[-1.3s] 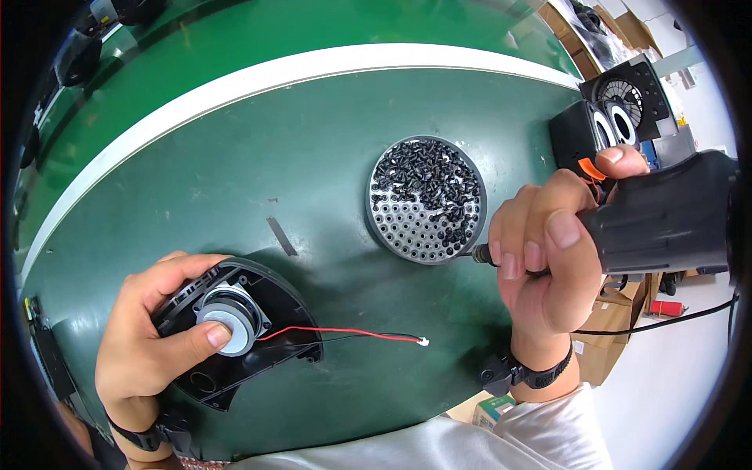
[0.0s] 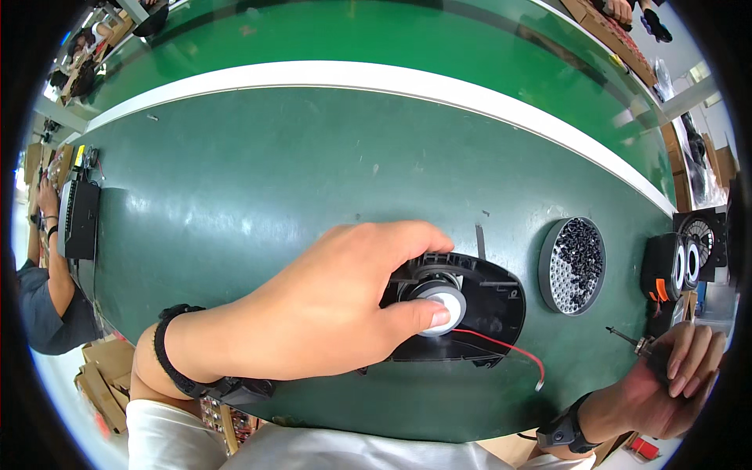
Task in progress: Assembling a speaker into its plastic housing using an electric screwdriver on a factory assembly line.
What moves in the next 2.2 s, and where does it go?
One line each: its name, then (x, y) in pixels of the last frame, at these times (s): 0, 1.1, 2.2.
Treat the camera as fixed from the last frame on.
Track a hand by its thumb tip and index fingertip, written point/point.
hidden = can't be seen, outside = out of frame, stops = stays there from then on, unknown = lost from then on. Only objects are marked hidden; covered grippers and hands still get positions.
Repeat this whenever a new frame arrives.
black electric screwdriver: (679, 362) (601, 368) (627, 342)
black plastic housing with speaker: (444, 309) (463, 296) (461, 301)
left hand: (429, 319)/(438, 255) (433, 303)/(447, 266) (433, 296)/(437, 279)

